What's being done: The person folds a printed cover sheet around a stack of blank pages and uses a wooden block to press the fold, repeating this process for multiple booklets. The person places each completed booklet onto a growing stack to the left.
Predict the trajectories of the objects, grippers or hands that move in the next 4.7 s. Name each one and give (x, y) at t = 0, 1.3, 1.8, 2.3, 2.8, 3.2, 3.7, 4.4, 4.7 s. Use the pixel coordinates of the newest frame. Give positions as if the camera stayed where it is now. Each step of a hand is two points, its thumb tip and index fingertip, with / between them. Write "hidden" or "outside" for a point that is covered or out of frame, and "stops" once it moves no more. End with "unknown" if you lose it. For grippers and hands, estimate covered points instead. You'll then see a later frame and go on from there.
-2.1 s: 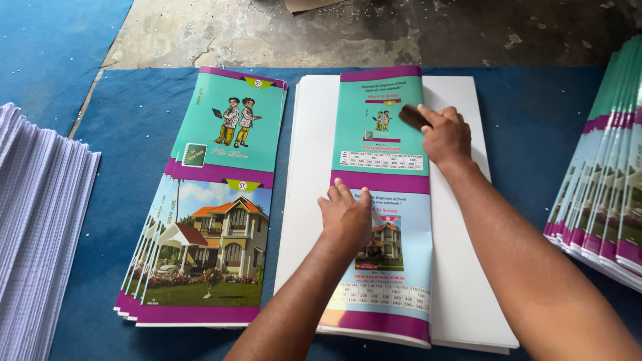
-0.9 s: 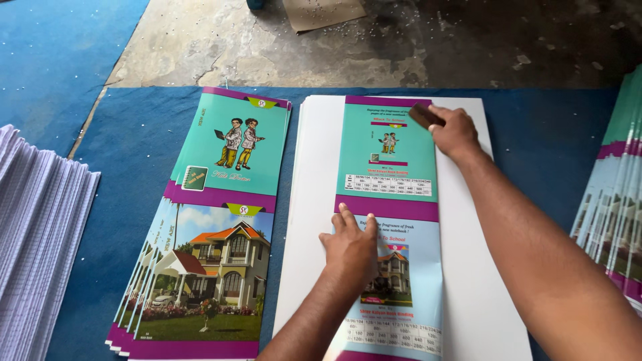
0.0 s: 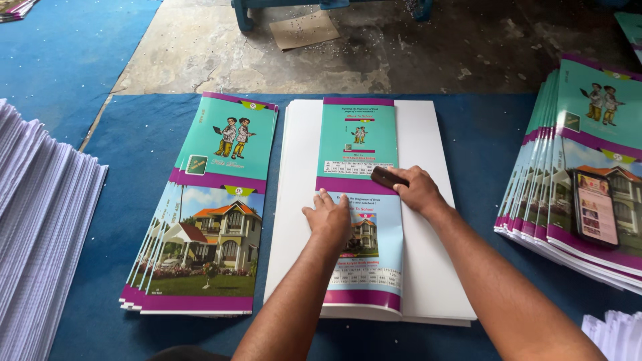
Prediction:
folded printed cover sheet: (359, 196) (357, 193) (356, 194) (356, 192) (357, 192) (357, 197) (330, 191) (280, 185) (270, 160)
dark wooden block: (388, 178) (395, 269) (400, 300) (425, 285) (504, 284) (511, 306) stops
left hand: (342, 226)/(342, 194) (342, 218)/(339, 193) (341, 220)/(339, 193) (344, 214)/(339, 190) (345, 223)/(348, 210) (415, 256)/(381, 213) (370, 237)/(351, 203) (303, 210)/(295, 179) (270, 195)/(263, 165)
right hand: (396, 187)/(389, 169) (408, 268)/(385, 254) (415, 292)/(389, 284) (437, 288)/(422, 273) (500, 266)/(496, 264) (454, 253)/(465, 234) (448, 255)/(460, 239) stops

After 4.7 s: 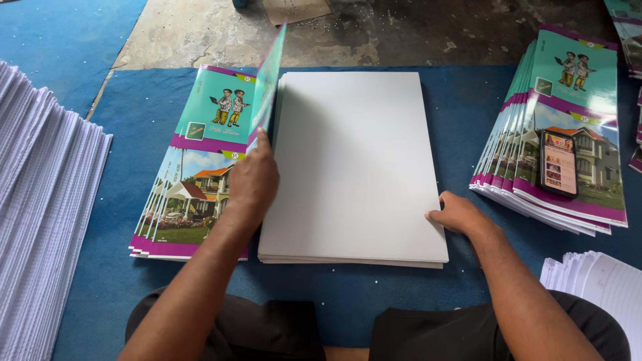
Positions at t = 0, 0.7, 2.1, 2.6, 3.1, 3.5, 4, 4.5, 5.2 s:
folded printed cover sheet: (261, 125) (219, 142) (216, 151) stops
printed cover sheet with white back: (352, 163) (352, 163) (353, 161) (355, 159) (362, 163) (373, 164) (377, 164) (383, 161) (368, 146)
left hand: (262, 157)/(255, 130) (176, 167)/(170, 144) (246, 186)/(237, 169) (271, 177)/(259, 175) (285, 192)/(276, 179) (306, 194)/(298, 181) (314, 194)/(308, 185) (315, 193)/(310, 194) (327, 161)/(329, 178)
right hand: (427, 216)/(439, 203) (425, 216)/(439, 200) (419, 202)/(439, 192) (428, 189)/(432, 178) (439, 183)/(445, 166) (448, 162)/(449, 150) (414, 163)/(415, 144) (384, 182)/(384, 153) (344, 196)/(344, 172)

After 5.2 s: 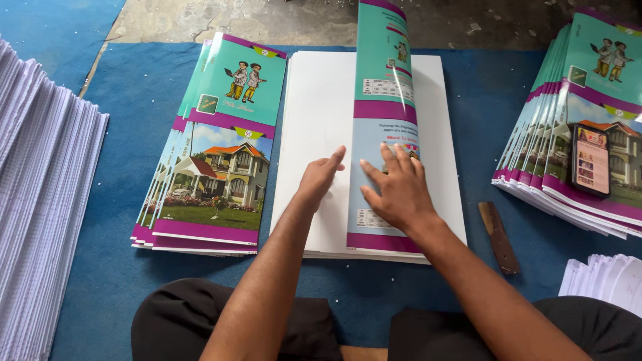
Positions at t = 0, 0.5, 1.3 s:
printed cover sheet with white back: (386, 135) (372, 136) (373, 143)
left hand: (344, 150)/(343, 168) (344, 162)/(340, 172) (338, 171)/(312, 158)
right hand: (364, 188)/(363, 163) (361, 168)/(366, 145) (370, 143)/(386, 114)

